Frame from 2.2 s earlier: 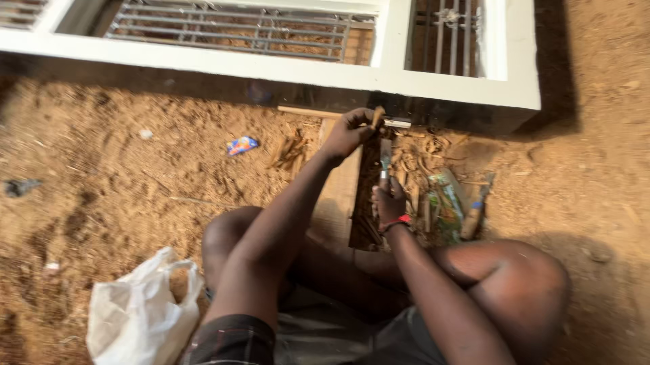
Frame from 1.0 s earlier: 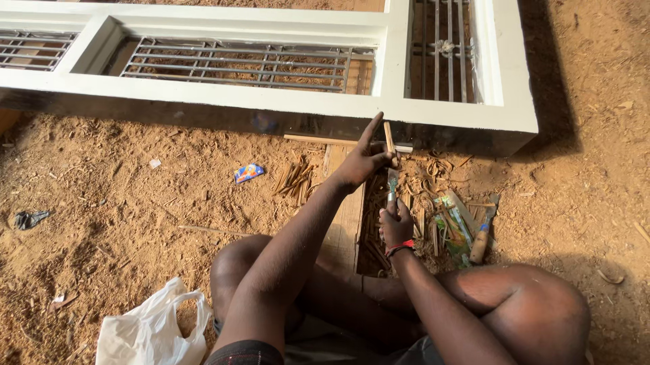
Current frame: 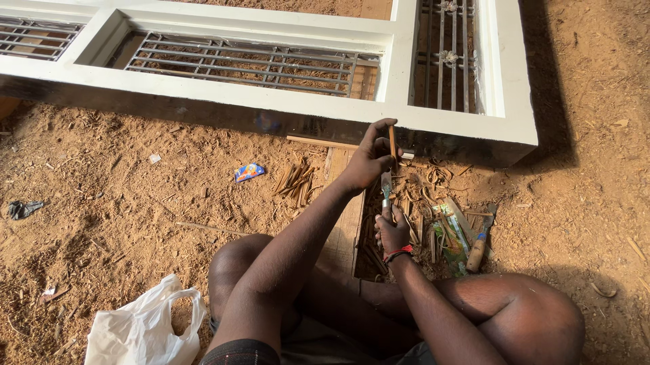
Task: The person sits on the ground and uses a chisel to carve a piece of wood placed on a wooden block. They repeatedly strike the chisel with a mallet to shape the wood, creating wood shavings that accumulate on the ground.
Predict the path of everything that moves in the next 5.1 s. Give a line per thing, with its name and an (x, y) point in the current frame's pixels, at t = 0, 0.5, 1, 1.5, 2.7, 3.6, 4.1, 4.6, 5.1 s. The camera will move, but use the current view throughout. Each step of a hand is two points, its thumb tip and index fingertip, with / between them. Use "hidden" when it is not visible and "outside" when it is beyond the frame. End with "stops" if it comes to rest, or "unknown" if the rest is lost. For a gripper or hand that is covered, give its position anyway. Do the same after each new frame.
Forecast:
dark-handled chisel with teal neck: (387, 202) (384, 203) (386, 205) (381, 202) (390, 214) (370, 214) (361, 200) (359, 199) (367, 186)
small wooden peg: (392, 143) (408, 155) (368, 175) (351, 180) (366, 176) (348, 170) (355, 165) stops
left hand: (394, 160)/(394, 120) (401, 167)/(408, 137) (358, 182)/(361, 175) (353, 183)/(356, 182) (367, 190)/(369, 191) (348, 181)/(350, 166) (390, 224)/(385, 222) (387, 223)/(383, 219) (395, 202)/(392, 193)
right hand: (378, 217)/(390, 205) (377, 218)/(389, 206) (379, 220)/(388, 208) (371, 215)/(379, 203) (383, 226)/(391, 215) (365, 227)/(372, 216) (362, 233)/(363, 240) (359, 230)/(362, 241) (368, 225)/(369, 227)

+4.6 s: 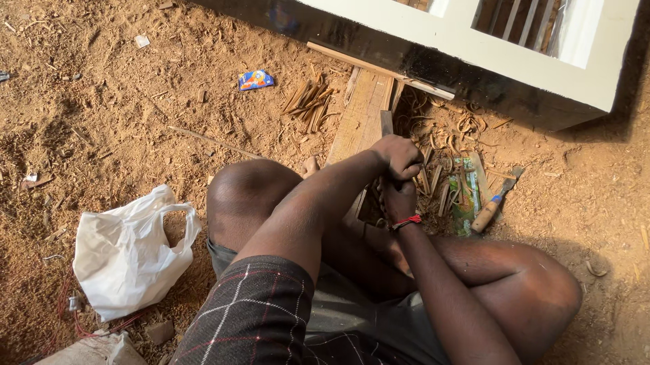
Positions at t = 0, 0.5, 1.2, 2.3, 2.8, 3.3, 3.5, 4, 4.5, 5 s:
dark-handled chisel with teal neck: (389, 138) (405, 127) (392, 142) (391, 141) (389, 134) (392, 137) (391, 134) (388, 129) (389, 134) (396, 160)
small wooden peg: (396, 96) (396, 96) (396, 96) (396, 96) (396, 96) (396, 96) (396, 96) (396, 96) (396, 96) (397, 111)
left hand: (415, 171)/(410, 165) (434, 154)/(433, 142) (418, 169)/(416, 164) (418, 169)/(412, 162) (420, 169)/(413, 161) (413, 165)/(402, 156) (412, 165)/(400, 160) (416, 154)/(403, 148) (416, 154)/(402, 148) (374, 133)/(387, 110)
right hand: (382, 173)/(382, 185) (395, 171)/(393, 172) (388, 179)/(386, 184) (389, 177)/(388, 180) (387, 170)/(386, 180) (389, 172)/(387, 177) (389, 170)/(388, 175) (388, 163)/(386, 160) (389, 172)/(388, 167) (403, 174)/(395, 175)

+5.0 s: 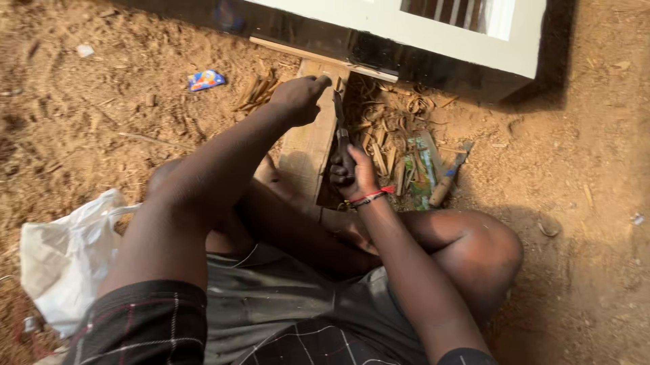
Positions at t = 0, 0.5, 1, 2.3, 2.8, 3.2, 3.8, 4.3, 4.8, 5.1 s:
dark-handled chisel with teal neck: (342, 133) (344, 145) (349, 148) (346, 126) (345, 128) (339, 132) (332, 136) (345, 132) stops
small wooden peg: (337, 86) (342, 113) hidden hidden hidden hidden hidden hidden hidden hidden
left hand: (317, 109)/(326, 85) (333, 123)/(333, 107) (345, 133)/(345, 130) (339, 140)/(339, 137) (340, 138)/(335, 139) (340, 140)/(336, 139) stops
right hand: (350, 146)/(343, 147) (363, 156)/(346, 153) (400, 146)/(367, 120) (381, 67)/(370, 85) (390, 76)/(379, 99) (365, 82)/(360, 105) (361, 91)/(356, 113) (369, 85)/(364, 107) (375, 89)/(367, 100) (369, 93)/(360, 114)

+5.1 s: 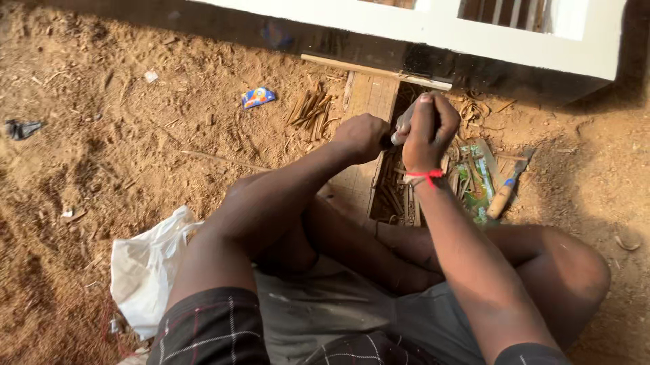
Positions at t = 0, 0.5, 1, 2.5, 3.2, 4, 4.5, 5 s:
left hand: (383, 147)/(380, 143) (382, 148)/(380, 143) (379, 142)/(383, 136) (378, 147)/(385, 135) (380, 146)/(382, 139) (376, 150)/(383, 141) (398, 153)/(398, 148) (400, 147)/(400, 141)
right hand: (424, 97)/(413, 119) (424, 99)/(412, 119) (424, 97)/(412, 120) (436, 110)/(424, 128) (421, 110)/(411, 127) (415, 111)/(408, 127) (432, 117)/(423, 135) (427, 114)/(421, 133)

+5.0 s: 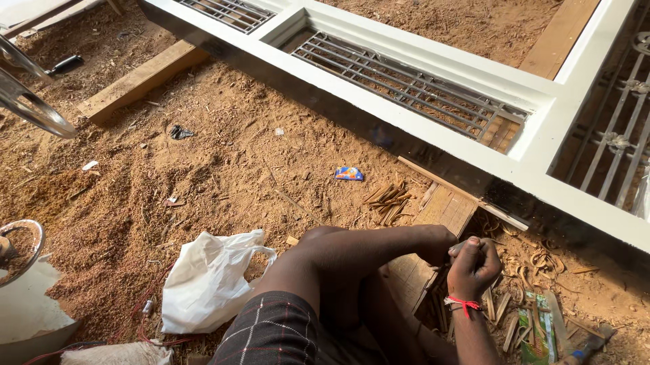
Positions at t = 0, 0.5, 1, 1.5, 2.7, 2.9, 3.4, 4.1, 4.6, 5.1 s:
dark-handled chisel with teal neck: (454, 252) (458, 255) (460, 263) (433, 250) (463, 245) (461, 239) (409, 240) (404, 250) (440, 240) (441, 246)
small wooden peg: hidden hidden (444, 230) (462, 192) (452, 197) (449, 197) (439, 195) (457, 203) (444, 198) (442, 211)
left hand: (440, 263)/(442, 259) (439, 259)/(447, 254) (442, 218)/(442, 213) (441, 174)/(441, 176) (440, 184)/(435, 184) (439, 186)/(435, 185) (432, 186)/(429, 185) (441, 183)/(442, 188) (437, 177)/(443, 182) (439, 198)/(437, 194)
right hand: (474, 237)/(464, 251) (481, 237)/(469, 251) (487, 245)/(478, 253) (454, 236)/(450, 239) (461, 263)/(467, 266) (455, 255)/(466, 259) (419, 257)/(425, 255) (409, 269)/(414, 258) (439, 260)/(453, 261) (436, 265)/(445, 271)

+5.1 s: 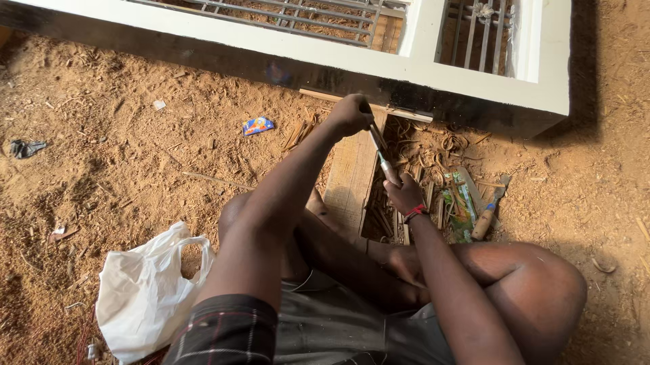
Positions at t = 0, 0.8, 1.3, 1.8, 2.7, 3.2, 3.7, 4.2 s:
dark-handled chisel with teal neck: (385, 164) (390, 158) (382, 161) (386, 155) (392, 157) (389, 165) (386, 170) (380, 176)
small wooden peg: (377, 133) (359, 115) (364, 113) (362, 115) (369, 120) stops
left hand: (370, 120)/(368, 118) (360, 123)/(353, 124) (364, 126)/(360, 123) (357, 133)/(360, 130) (360, 135)/(366, 129) (365, 129)/(364, 131) (361, 126)/(371, 127) (359, 133)/(360, 135)
right hand: (386, 183)/(394, 185) (392, 173)/(392, 176) (385, 176)/(387, 179) (389, 166)/(384, 176) (388, 171)/(388, 171) (389, 173)/(384, 180) (379, 182)/(381, 183) (376, 189)/(381, 181)

